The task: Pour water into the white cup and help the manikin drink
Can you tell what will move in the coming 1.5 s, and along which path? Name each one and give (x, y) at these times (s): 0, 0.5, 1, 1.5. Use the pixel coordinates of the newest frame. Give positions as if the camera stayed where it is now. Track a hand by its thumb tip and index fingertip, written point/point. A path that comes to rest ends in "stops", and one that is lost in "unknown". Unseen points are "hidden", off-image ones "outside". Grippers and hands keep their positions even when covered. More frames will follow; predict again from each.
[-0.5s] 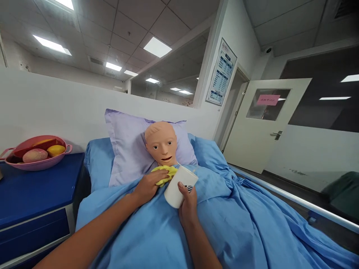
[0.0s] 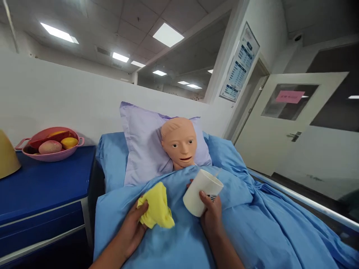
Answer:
white cup: (203, 193) (201, 191) (146, 202) (64, 173)
yellow cloth: (156, 207) (150, 205) (111, 225) (15, 192)
left hand: (148, 201)/(151, 195) (141, 199)/(151, 195) (99, 214)/(115, 211) (6, 187)/(14, 185)
right hand: (198, 190)/(197, 180) (199, 186)/(204, 178) (142, 193)/(148, 190) (54, 169)/(73, 164)

